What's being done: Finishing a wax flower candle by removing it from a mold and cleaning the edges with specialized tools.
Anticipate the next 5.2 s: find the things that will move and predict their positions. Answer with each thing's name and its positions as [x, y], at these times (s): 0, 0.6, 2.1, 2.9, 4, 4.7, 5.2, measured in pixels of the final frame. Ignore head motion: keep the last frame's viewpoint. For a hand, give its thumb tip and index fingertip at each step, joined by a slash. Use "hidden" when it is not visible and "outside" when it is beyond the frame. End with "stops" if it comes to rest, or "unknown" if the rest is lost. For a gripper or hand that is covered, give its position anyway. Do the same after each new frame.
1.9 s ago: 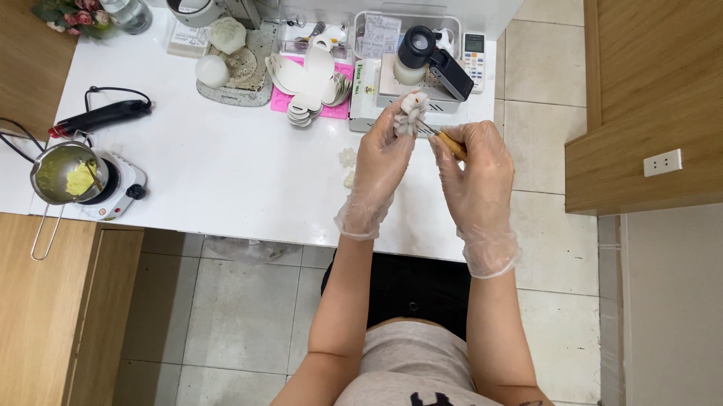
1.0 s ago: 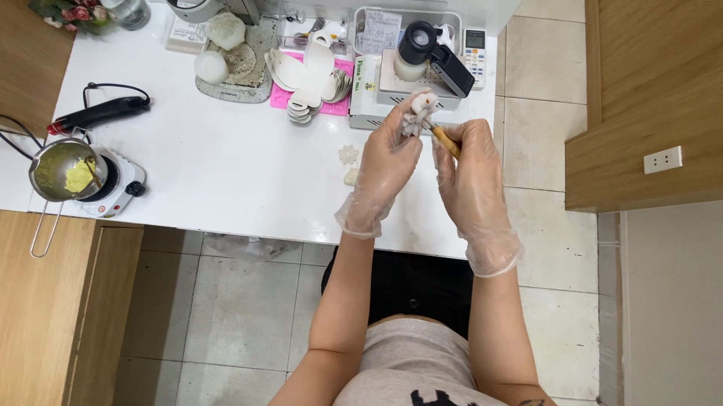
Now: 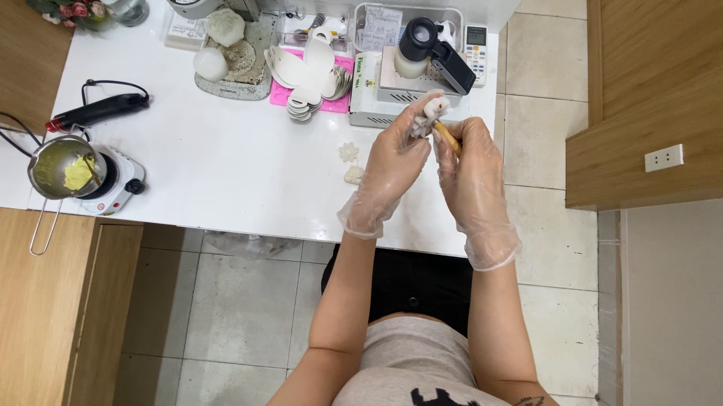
white wax flower candle: [428, 116] [424, 113] [390, 116] [387, 114] [421, 137] [432, 147] [414, 140]
wooden-handled awl: [443, 132] [440, 137] [422, 145] [516, 121] [534, 147] [504, 160] [552, 151]
left hand: [424, 146]/[438, 94] [430, 124]/[433, 88] [404, 110]/[409, 92] [358, 92]/[401, 70] [435, 147]/[427, 71] [438, 149]/[448, 80] [427, 136]/[424, 75]
right hand: [439, 138]/[453, 135] [432, 139]/[447, 141] [422, 153]/[438, 154] [512, 134]/[531, 142] [546, 140]/[557, 141] [511, 157]/[511, 160] [576, 147]/[573, 155]

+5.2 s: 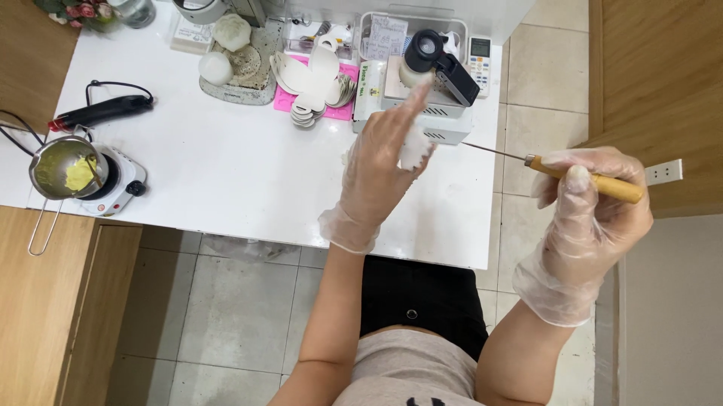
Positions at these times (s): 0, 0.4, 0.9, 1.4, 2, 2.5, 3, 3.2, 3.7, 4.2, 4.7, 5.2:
white wax flower candle: [415, 148] [380, 142] [346, 166] [270, 152] [280, 135] [281, 129] [282, 137] [278, 132] [276, 127] [283, 148] [279, 154] [267, 140]
wooden-handled awl: [549, 168] [554, 117] [475, 118] [328, 171] [312, 138] stops
left hand: [427, 145]/[428, 85] [353, 109]/[404, 113] [330, 147]/[358, 144] [250, 137]/[281, 141] [266, 122]/[292, 127] [267, 116]/[295, 125] [269, 123]/[296, 134] [267, 119]/[295, 129] [263, 115]/[290, 125] [261, 149]/[289, 156] [252, 158]/[281, 166] [249, 128]/[279, 137]
right hand: [572, 166]/[569, 173] [566, 135]/[562, 125] [480, 142]/[487, 112] [341, 178]/[339, 173] [323, 160]/[320, 153] [347, 77]/[340, 82] [351, 93]/[356, 86] [360, 92]/[365, 89] [357, 83]/[363, 78] [342, 87]/[345, 86] [379, 77]/[380, 77] [374, 83]/[372, 83]

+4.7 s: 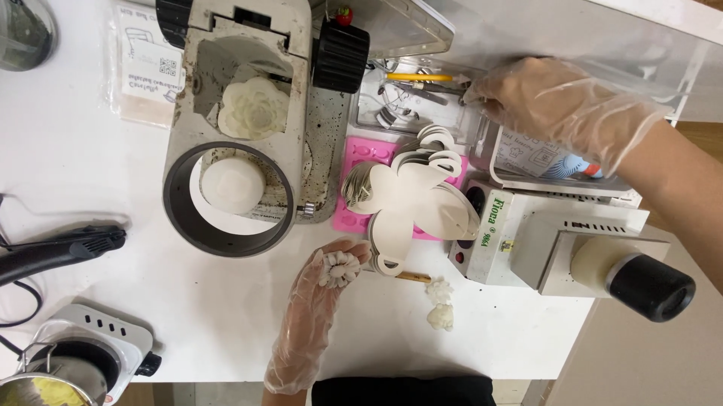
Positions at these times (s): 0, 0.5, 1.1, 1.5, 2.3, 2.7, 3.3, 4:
white wax flower candle: [338, 270] [331, 279] [346, 261] [344, 265] [353, 271] [348, 275] [370, 275] [400, 291]
short white candle wick: hidden hidden hidden hidden hidden [460, 110] [509, 186] [497, 308]
left hand: [311, 308]/[344, 283] [299, 274]/[335, 245] [310, 262]/[346, 221] [319, 264]/[345, 226] [329, 272]/[353, 233] [324, 277]/[350, 237] [340, 277]/[372, 236] [393, 292]/[402, 273]
right hand: [489, 108]/[485, 93] [484, 128]/[473, 111] [498, 125]/[498, 120] [493, 120]/[493, 111] [453, 115]/[471, 114] [479, 107]/[474, 98] [520, 173]/[494, 149] [498, 320]/[493, 296]

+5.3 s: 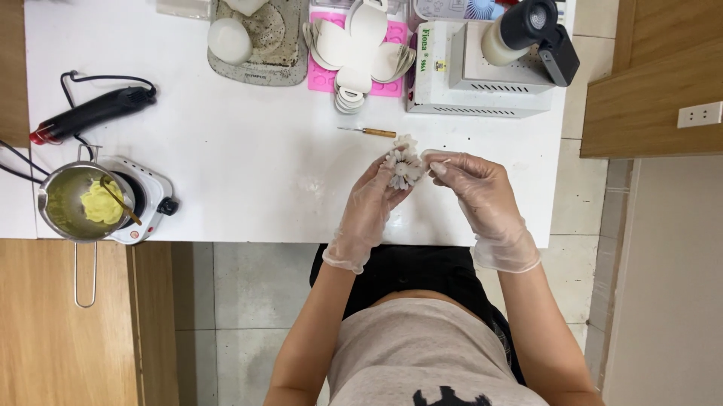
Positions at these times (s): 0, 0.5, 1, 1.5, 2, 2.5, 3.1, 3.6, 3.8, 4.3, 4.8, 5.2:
white wax flower candle: [402, 168] [380, 141] [357, 112] [397, 108] [499, 115] [569, 119] [572, 122] [572, 126] [563, 126] hidden hidden hidden
short white candle wick: [438, 165] [422, 163] [380, 95] [420, 112] [537, 123] [629, 122] [619, 127] [620, 128] [619, 130] [611, 110] [545, 104] [523, 105]
left hand: [386, 166]/[400, 154] [364, 116]/[397, 111] [323, 67]/[386, 50] [366, 59]/[446, 42] [493, 67]/[569, 45] [589, 77]/[666, 56] [640, 118]/[668, 64] [638, 127]/[666, 68] [625, 123]/[651, 71] [472, 126]/[486, 107] [378, 188]/[367, 167] [388, 184]/[377, 157]
right hand: [439, 168]/[431, 158] [414, 173]/[426, 158] [401, 137]/[391, 96] [429, 127]/[437, 104] [545, 135]/[568, 115] [639, 133]/[663, 109] [630, 131]/[652, 113] [631, 129]/[654, 113] [628, 135]/[649, 116] [635, 109]/[626, 106] [551, 104]/[547, 113] [532, 111]/[519, 113]

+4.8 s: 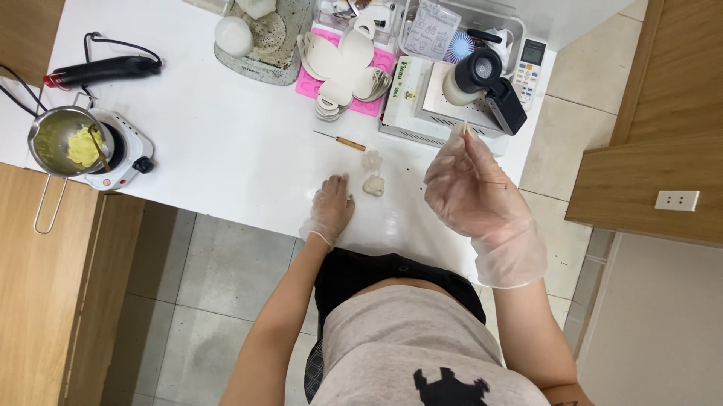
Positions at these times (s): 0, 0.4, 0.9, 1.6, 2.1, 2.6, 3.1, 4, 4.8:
short white candle wick: [465, 131] [453, 131] [387, 170] [267, 177] [217, 143] [240, 140] [279, 158] [278, 167] [338, 170]
left hand: [351, 199]/[345, 177] [357, 195]/[350, 168] [380, 183]/[380, 162] [244, 171]/[256, 175] [182, 124]/[205, 129] [222, 120]/[238, 129] [237, 136]/[266, 142] [266, 153]/[277, 158] [318, 213]/[309, 166]
right hand: [472, 132]/[466, 139] [460, 138]/[450, 138] [405, 172]/[394, 174] [290, 178]/[286, 187] [241, 149]/[235, 160] [247, 149]/[251, 157] [281, 172]/[285, 172] [280, 176]/[283, 178] [334, 177]/[338, 174]

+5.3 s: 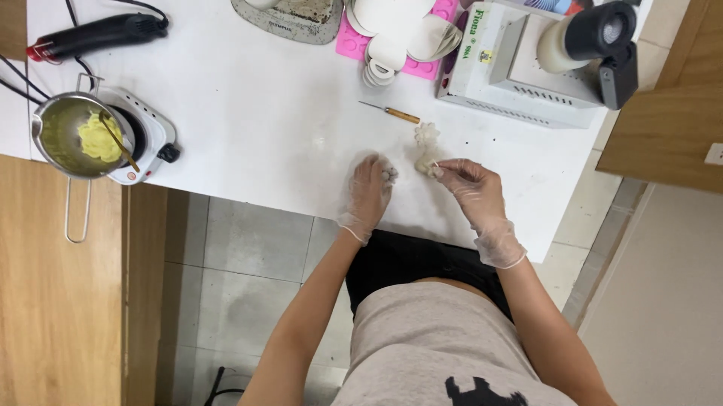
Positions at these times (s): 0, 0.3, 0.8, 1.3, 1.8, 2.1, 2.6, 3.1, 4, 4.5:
white wax flower candle: [387, 175] [386, 173] [451, 153] [534, 120] [580, 124] [587, 127] [590, 127] [433, 118] [295, 35] outside
short white candle wick: [434, 167] [443, 167] [491, 150] [542, 122] [560, 122] [563, 123] [564, 124] hidden hidden hidden
left hand: [389, 186]/[383, 160] [389, 181]/[383, 153] [418, 145]/[446, 131] [484, 107]/[512, 78] [518, 110]/[544, 73] [525, 115]/[545, 74] [532, 115]/[546, 77] [400, 117]/[414, 85] [281, 45]/[312, 42] outside
right hand: [439, 173]/[438, 168] [450, 175]/[446, 166] [496, 161]/[497, 147] [546, 131]/[556, 118] [564, 127]/[595, 110] [562, 130]/[594, 113] [567, 130]/[595, 112] [470, 155]/[470, 142] outside outside

